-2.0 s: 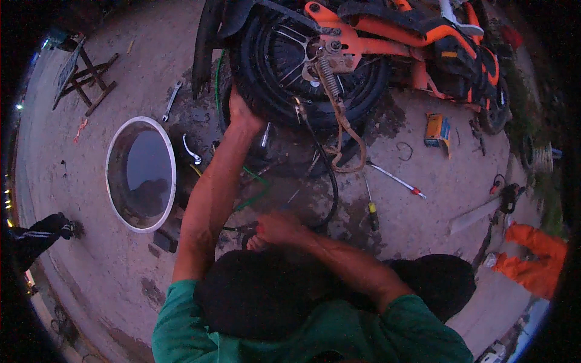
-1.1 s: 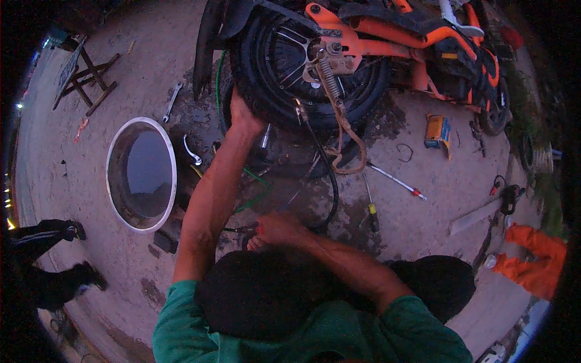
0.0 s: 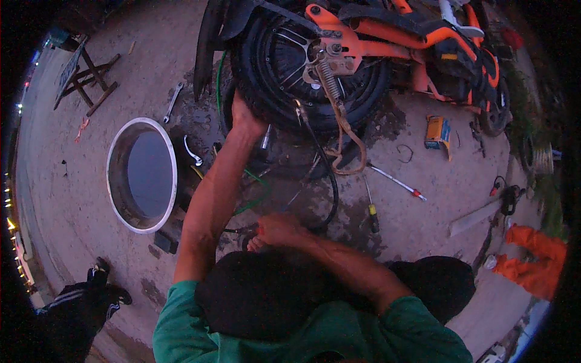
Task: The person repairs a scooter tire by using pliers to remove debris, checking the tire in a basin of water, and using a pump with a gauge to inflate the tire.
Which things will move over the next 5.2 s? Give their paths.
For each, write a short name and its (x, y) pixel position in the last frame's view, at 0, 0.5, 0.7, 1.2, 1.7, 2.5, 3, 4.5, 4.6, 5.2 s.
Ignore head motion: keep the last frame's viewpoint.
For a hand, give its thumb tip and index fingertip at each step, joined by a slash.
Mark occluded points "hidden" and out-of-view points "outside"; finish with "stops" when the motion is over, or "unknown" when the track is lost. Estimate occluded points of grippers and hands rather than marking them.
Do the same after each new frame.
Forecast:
left hand: (244, 80)/(265, 70) (245, 81)/(266, 72) (244, 83)/(265, 74) (248, 85)/(266, 77) (248, 90)/(263, 81) (249, 90)/(266, 84) (243, 93)/(260, 88) (243, 96)/(262, 92) (246, 93)/(265, 88) (223, 119)/(237, 129)
right hand: (261, 233)/(267, 232) (263, 233)/(267, 232) (262, 233)/(268, 231) (261, 236)/(269, 233) (259, 240)/(266, 237) (257, 249)/(265, 236) (255, 253)/(262, 239) (256, 248)/(265, 237) (256, 245)/(262, 237) (240, 235)/(248, 241)

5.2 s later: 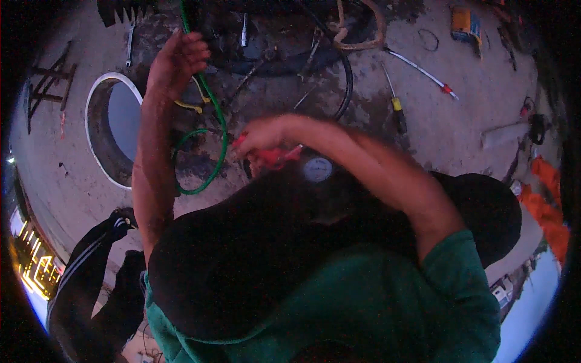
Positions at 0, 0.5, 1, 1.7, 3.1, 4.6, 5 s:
red tire inflator with gauge and black hose: (272, 156) (277, 154) (274, 147) (253, 144) (273, 127) (281, 123) (278, 121)
left hand: (177, 33)/(199, 36) (183, 30)/(204, 33) (184, 28)/(204, 32) outside (144, 122)/(138, 127) outside outside
right hand: (235, 158)/(247, 163) (240, 158)/(251, 162) (257, 167)/(262, 164) (253, 14)/outside (334, 121)/(342, 113) (329, 116)/(334, 121) (343, 110)/(345, 115)

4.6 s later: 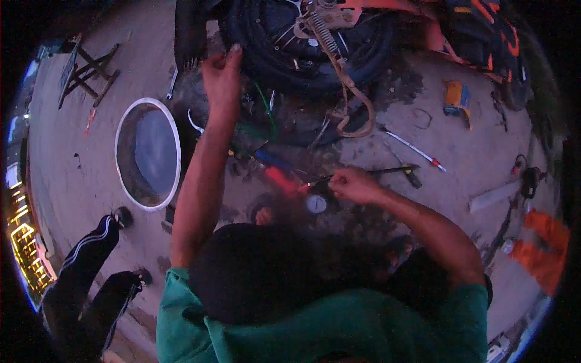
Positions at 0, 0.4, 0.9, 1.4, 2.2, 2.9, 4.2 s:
left hand: (238, 48)/(227, 49) (233, 35)/(249, 34) (224, 41)/(246, 30) (217, 40)/(246, 24) (155, 113)/(167, 108) (161, 119)/(165, 125) (197, 136)/(213, 136)
right hand: (329, 184)/(333, 188) (341, 180)/(342, 184) (334, 192)/(334, 192) (329, 189)/(330, 186) (377, 107)/(373, 114) (386, 58)/(381, 64) (355, 83)/(348, 83)

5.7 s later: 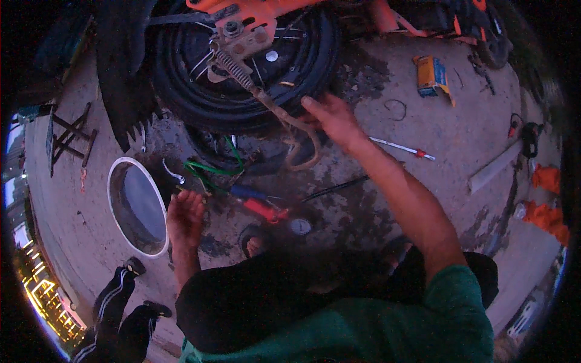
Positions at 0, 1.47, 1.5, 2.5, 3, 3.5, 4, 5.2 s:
left hand: (174, 197)/(185, 193) (188, 91)/(232, 89) (187, 93)/(231, 91) (145, 197)/(160, 191) (147, 204)/(160, 199) (152, 208)/(163, 205) (155, 212)/(167, 209) (145, 223)/(153, 219)
right hand: (306, 99)/(303, 98) (296, 106)/(295, 104) (298, 106)/(298, 104) (299, 106)/(296, 101) (327, 72)/(322, 73) (312, 102)/(308, 102) (324, 78)/(322, 77) (306, 98)/(303, 97)

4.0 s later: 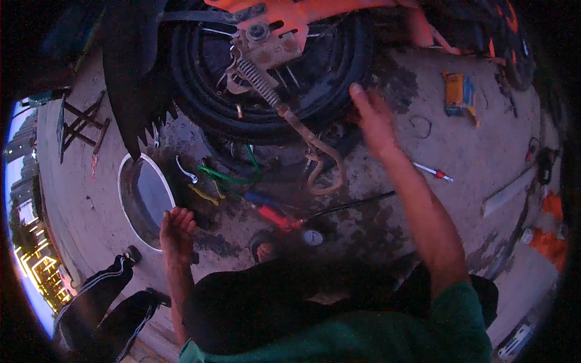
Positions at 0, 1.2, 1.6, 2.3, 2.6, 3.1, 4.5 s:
green air hose: (225, 177) (225, 177) (225, 177) (225, 177) (225, 177) (225, 177) (239, 186)
left hand: (165, 213)/(176, 211) (154, 222)/(162, 218) (151, 225)/(158, 221) (155, 227)/(162, 223) (155, 230)/(163, 224) (160, 227)/(167, 223) (246, 193)/(243, 188)
right hand: (350, 90)/(347, 87) (330, 111)/(326, 107) (336, 109)/(332, 109) (328, 128)/(326, 123) (356, 94)/(351, 95) (363, 88)/(354, 91) (341, 233)/(344, 224)

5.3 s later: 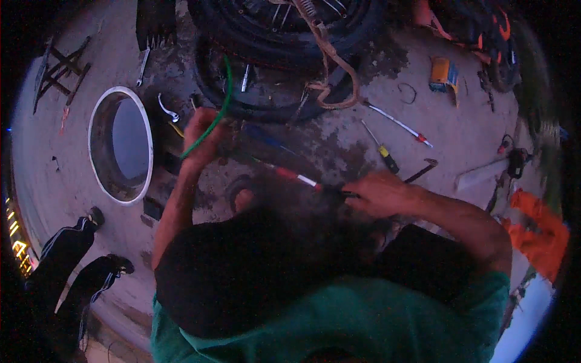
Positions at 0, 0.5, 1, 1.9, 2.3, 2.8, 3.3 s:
red tire inflator with gauge and black hose: (303, 180) (245, 164) (169, 117) hidden hidden hidden hidden
green air hose: (214, 123) (195, 81) (181, 56) hidden hidden hidden hidden
left hand: (223, 120)/(219, 117) (272, 177)/(272, 154) (204, 134)/(221, 120) (122, 58)/(117, 49) (139, 86)/(142, 77) (297, 292)/(307, 265) (131, 298)/(141, 291)
right hand: (352, 204)/(350, 193) (327, 177)/(320, 171) (222, 128)/(222, 123) (375, 224)/(371, 199) (383, 286)/(371, 252) (363, 268)/(358, 255) outside/(340, 357)

